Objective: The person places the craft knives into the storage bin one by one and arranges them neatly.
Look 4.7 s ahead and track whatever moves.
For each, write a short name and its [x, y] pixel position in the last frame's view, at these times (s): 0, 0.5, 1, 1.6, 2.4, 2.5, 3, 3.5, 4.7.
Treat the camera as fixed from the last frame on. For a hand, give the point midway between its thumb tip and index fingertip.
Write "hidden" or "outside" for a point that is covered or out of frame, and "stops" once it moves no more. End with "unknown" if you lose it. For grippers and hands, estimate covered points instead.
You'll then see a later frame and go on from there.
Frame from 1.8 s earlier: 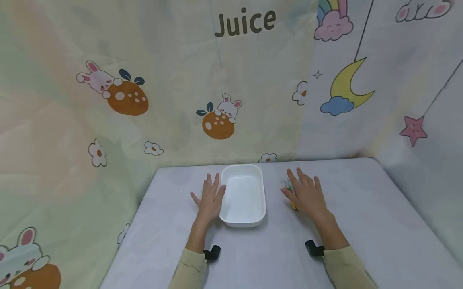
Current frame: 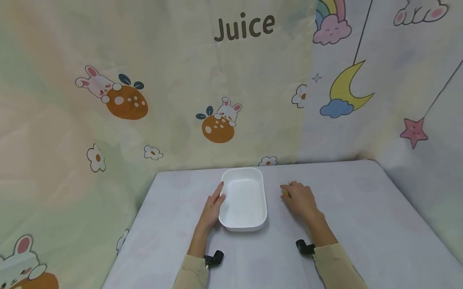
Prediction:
yellow craft knife: hidden hidden [284, 199] [282, 197] [278, 190] [277, 188] [270, 183] [257, 182] [238, 187]
right hand: [283, 193] [283, 196] [282, 200] [281, 197] [278, 185] [276, 185] [268, 179] [256, 180] [236, 185]

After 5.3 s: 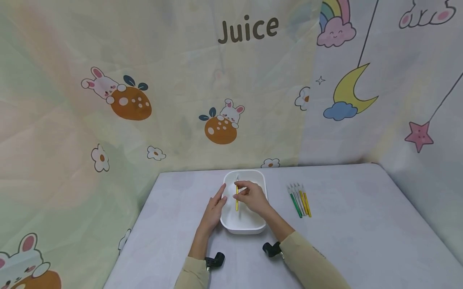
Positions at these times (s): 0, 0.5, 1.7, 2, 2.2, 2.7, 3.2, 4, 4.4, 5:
yellow craft knife: [237, 193] [235, 195] [235, 206] [235, 206] [234, 205] stops
right hand: [235, 191] [233, 191] [232, 204] [232, 204] [231, 205] [231, 206] [232, 194] [256, 185] [267, 183] [273, 183]

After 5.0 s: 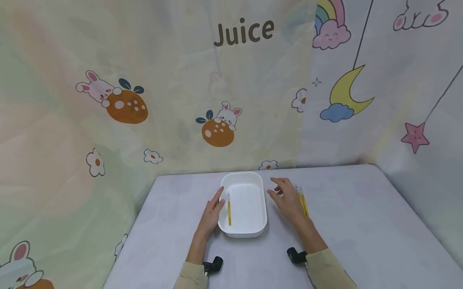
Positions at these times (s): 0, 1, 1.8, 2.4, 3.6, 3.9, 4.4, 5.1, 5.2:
green craft knife: [293, 204] [293, 204] [293, 204] [287, 204] [283, 197] [281, 195] [276, 191] [259, 191] [257, 191]
right hand: [271, 185] [283, 189] [286, 196] [283, 202] [281, 190] [280, 188] [275, 186] [258, 187] [255, 187]

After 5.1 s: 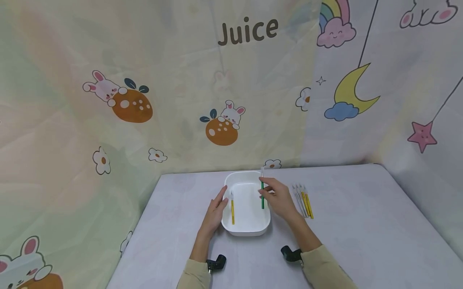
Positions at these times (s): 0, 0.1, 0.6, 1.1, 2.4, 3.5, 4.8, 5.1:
green craft knife: [263, 189] [260, 190] [250, 190] [244, 191] [239, 201] [239, 207] stops
right hand: [261, 186] [259, 186] [247, 188] [241, 188] [236, 197] [235, 205] stops

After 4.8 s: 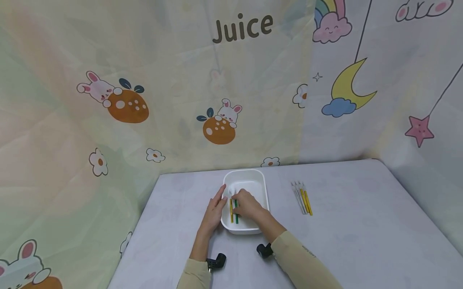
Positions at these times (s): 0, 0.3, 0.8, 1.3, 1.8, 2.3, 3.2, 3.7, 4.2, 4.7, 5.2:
right hand: [233, 207] [233, 206] [233, 199] [242, 186] [261, 181] [268, 179] [278, 180] [282, 181] [286, 182] [289, 187] [292, 190]

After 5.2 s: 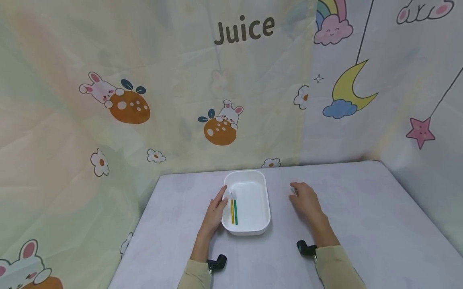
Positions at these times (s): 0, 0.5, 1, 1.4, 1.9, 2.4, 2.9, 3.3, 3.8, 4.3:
silver craft knife: hidden hidden [294, 201] [292, 201] [291, 199] [291, 193] [290, 190] [286, 189] [281, 186] [268, 187]
right hand: [293, 192] [291, 197] [289, 196] [289, 197] [289, 194] [290, 189] [288, 186] [285, 184] [279, 183] [266, 183]

